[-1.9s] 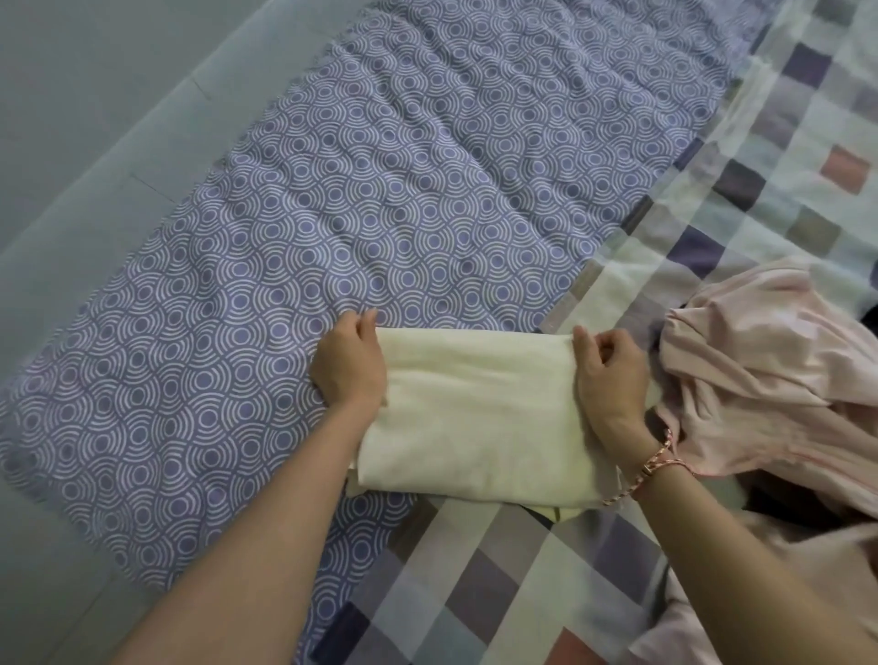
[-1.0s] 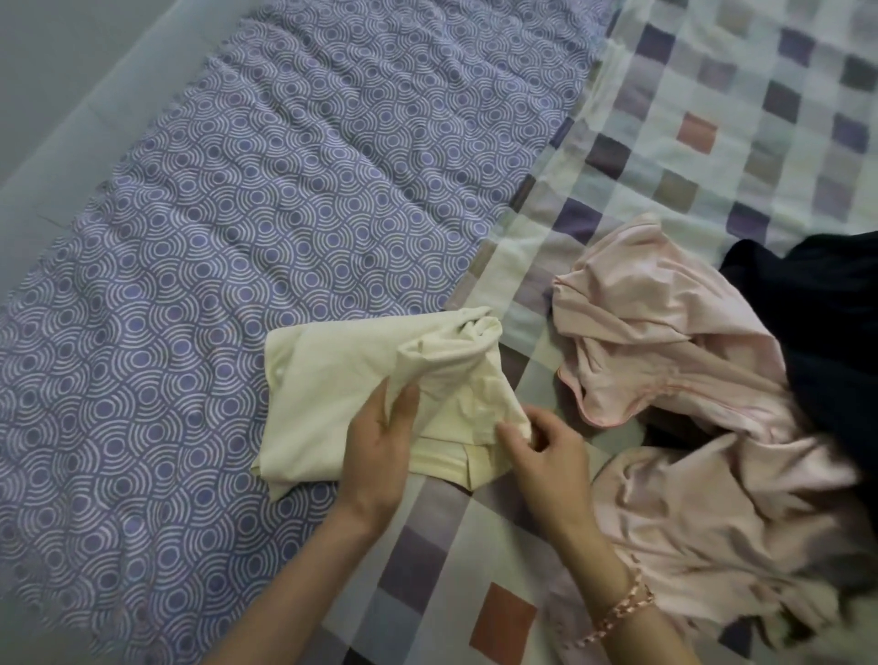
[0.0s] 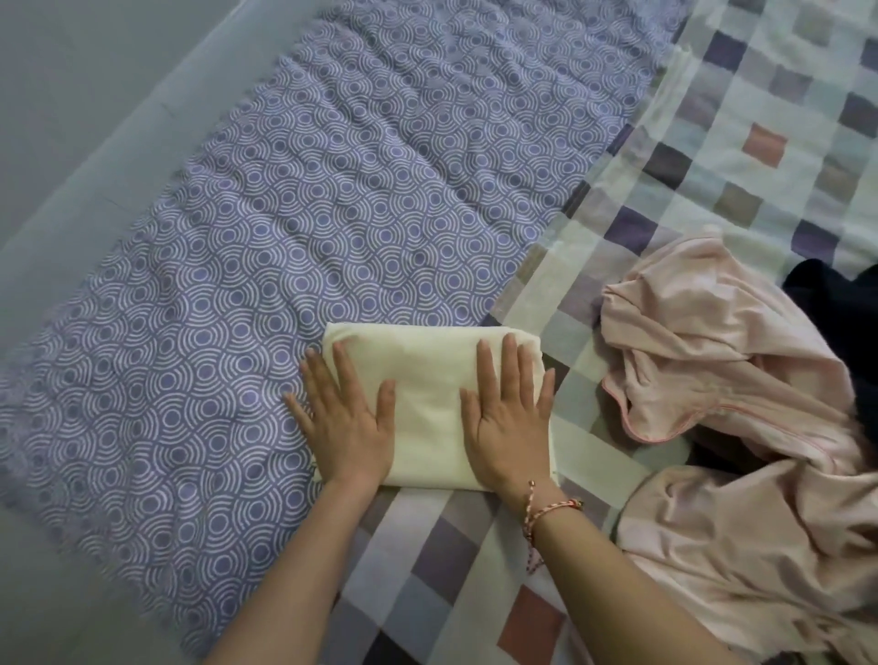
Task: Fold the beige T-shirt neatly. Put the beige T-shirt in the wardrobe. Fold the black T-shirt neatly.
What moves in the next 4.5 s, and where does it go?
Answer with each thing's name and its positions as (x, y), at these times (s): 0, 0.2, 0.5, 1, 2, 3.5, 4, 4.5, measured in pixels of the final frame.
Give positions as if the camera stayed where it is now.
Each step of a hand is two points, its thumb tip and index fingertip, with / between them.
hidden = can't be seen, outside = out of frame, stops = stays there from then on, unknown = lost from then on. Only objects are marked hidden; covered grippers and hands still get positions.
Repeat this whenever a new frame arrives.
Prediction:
beige T-shirt: (432, 404) (436, 407) (441, 427) hidden hidden hidden hidden hidden
left hand: (388, 378)/(328, 346) (391, 380)/(319, 368) (371, 394)/(355, 407) outside unknown
right hand: (469, 389)/(488, 340) (503, 385)/(543, 360) (504, 394)/(505, 391) unknown

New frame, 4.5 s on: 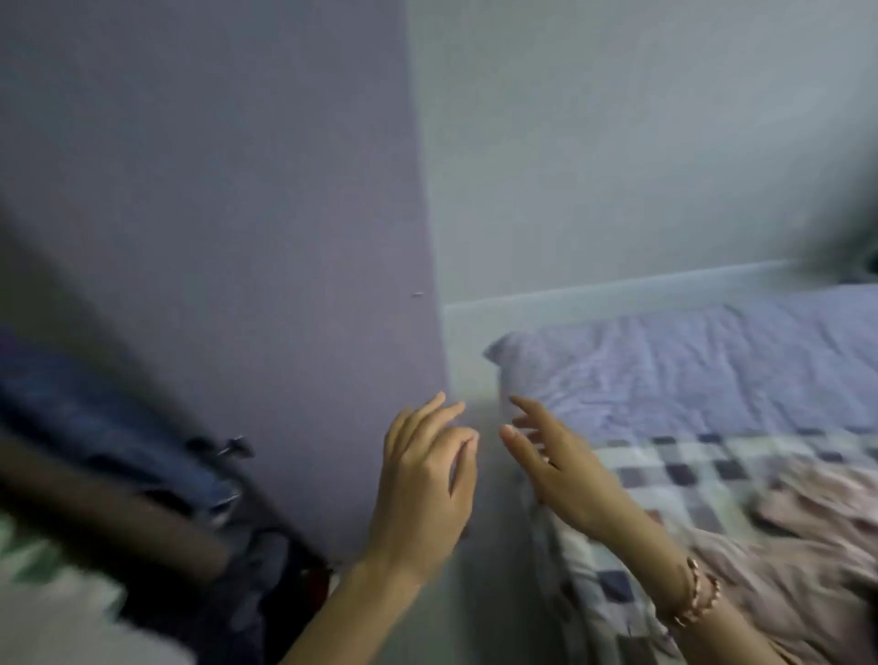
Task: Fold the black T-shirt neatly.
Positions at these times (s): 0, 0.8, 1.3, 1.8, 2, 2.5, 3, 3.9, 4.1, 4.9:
black T-shirt with sheep print: outside outside outside outside outside outside outside outside outside (789, 362)
left hand: (410, 460)/(420, 459) outside outside outside outside outside outside outside outside outside
right hand: (499, 427)/(502, 389) outside outside outside outside outside outside outside outside outside

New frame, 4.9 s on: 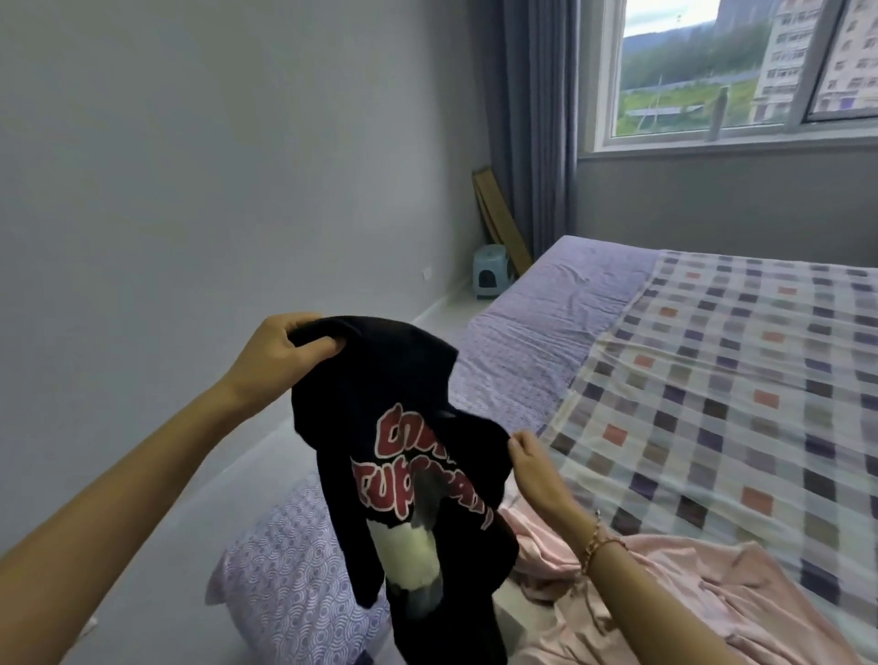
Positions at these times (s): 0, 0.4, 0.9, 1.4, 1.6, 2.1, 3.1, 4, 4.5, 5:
black T-shirt with sheep print: (409, 480) (400, 467) (402, 392) (414, 340) (425, 335) (399, 268) (401, 323) (446, 497) (444, 502) (452, 463)
left hand: (346, 337)/(346, 345) (269, 406)/(271, 395) (316, 304)/(306, 317) (317, 266)/(317, 271) (327, 260)/(328, 261) (320, 193)/(308, 202) (367, 300)/(374, 327) (434, 594)/(437, 561) (439, 591)/(447, 554) (398, 440)/(404, 436)
right hand: (509, 439)/(504, 455) (425, 351)/(439, 355) (491, 308)/(513, 303) (493, 264)/(494, 267) (502, 249)/(512, 257) (466, 194)/(464, 196) (442, 298)/(438, 306) (433, 508)/(435, 504) (439, 527)/(450, 524) (441, 459)/(440, 460)

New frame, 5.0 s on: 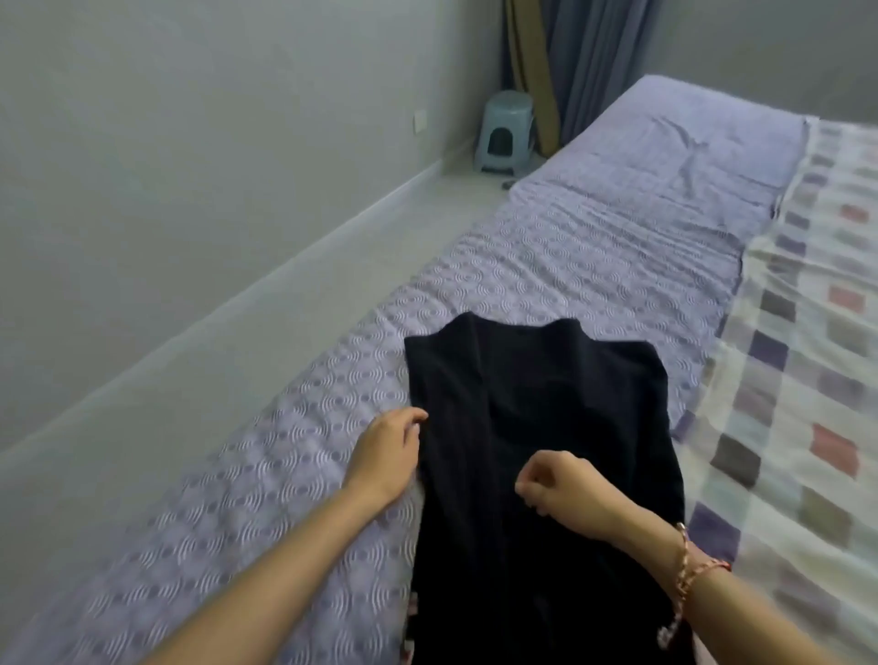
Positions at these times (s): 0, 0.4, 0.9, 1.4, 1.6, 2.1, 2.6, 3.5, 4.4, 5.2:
black T-shirt with sheep print: (546, 500) (538, 412) (508, 395) (537, 445) (544, 440) (539, 447) (523, 465) (541, 575) (506, 601) (511, 434)
left hand: (414, 419)/(424, 407) (440, 328)/(433, 308) (436, 271)/(430, 271) (499, 329)/(475, 334) (498, 302)/(488, 307) (505, 326)/(474, 327) (507, 339)/(503, 331) outside outside (460, 322)/(406, 309)
right hand: (516, 484)/(517, 489) (463, 349)/(476, 335) (419, 332)/(409, 339) (496, 381)/(489, 397) (496, 362)/(495, 386) (471, 389)/(496, 409) (581, 401)/(598, 384) (661, 472)/(660, 484) (588, 532)/(595, 503) (620, 344)/(623, 356)

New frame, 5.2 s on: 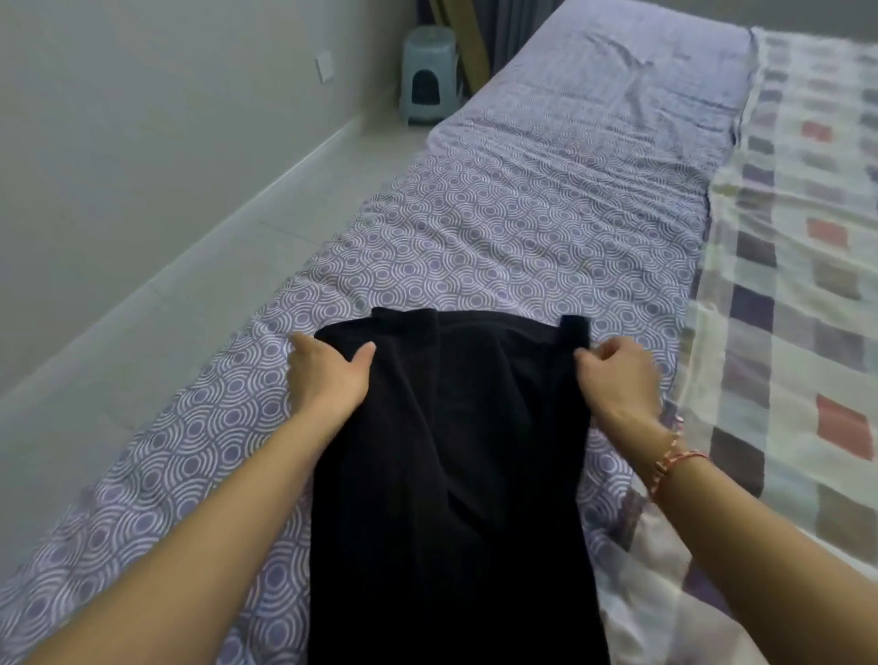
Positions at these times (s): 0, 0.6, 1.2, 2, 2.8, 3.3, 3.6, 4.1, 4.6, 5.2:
black T-shirt with sheep print: (453, 500) (452, 483) (448, 559) outside (435, 580) (443, 619) (453, 589) (443, 559) (445, 600) outside
left hand: (368, 339)/(291, 329) (378, 317)/(355, 311) (376, 457)/(365, 434) outside outside outside outside (322, 548)/(326, 544) outside outside
right hand: (586, 344)/(591, 359) (515, 341)/(527, 321) (528, 454)/(536, 416) outside (580, 655)/(589, 622) outside outside (577, 566)/(582, 570) outside outside

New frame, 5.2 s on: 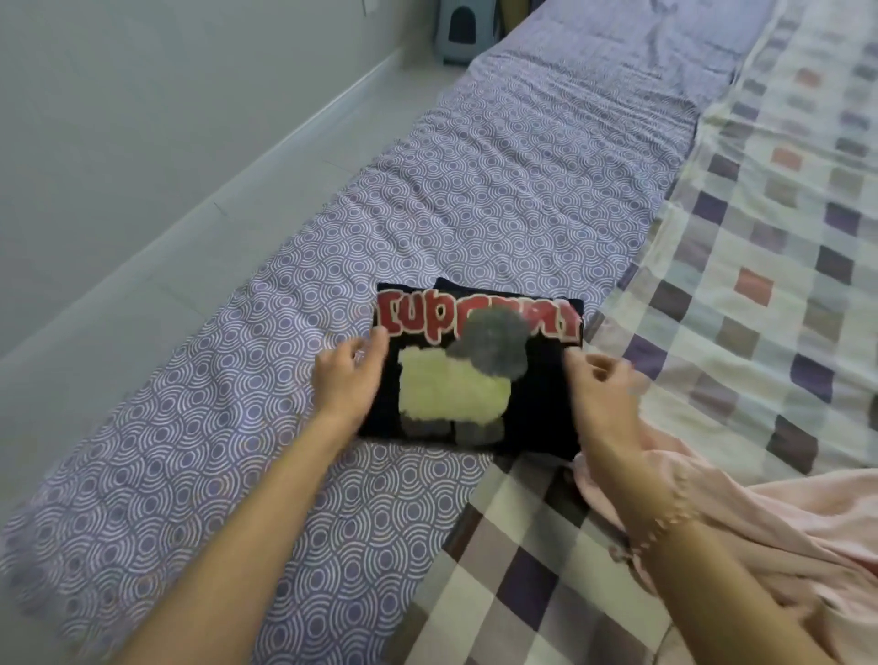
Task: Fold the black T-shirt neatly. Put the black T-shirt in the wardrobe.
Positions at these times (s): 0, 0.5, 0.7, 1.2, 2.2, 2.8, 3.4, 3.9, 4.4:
black T-shirt with sheep print: (473, 370) (472, 421) (469, 418) (468, 404) (486, 474) hidden hidden hidden hidden
left hand: (385, 316)/(382, 353) (383, 402)/(390, 430) (384, 382)/(386, 414) (401, 341)/(394, 358) (417, 424)/(403, 442) unknown
right hand: (563, 344)/(562, 369) (515, 413)/(522, 419) (509, 413)/(524, 412) (543, 349)/(552, 367) (541, 404)/(532, 426) unknown

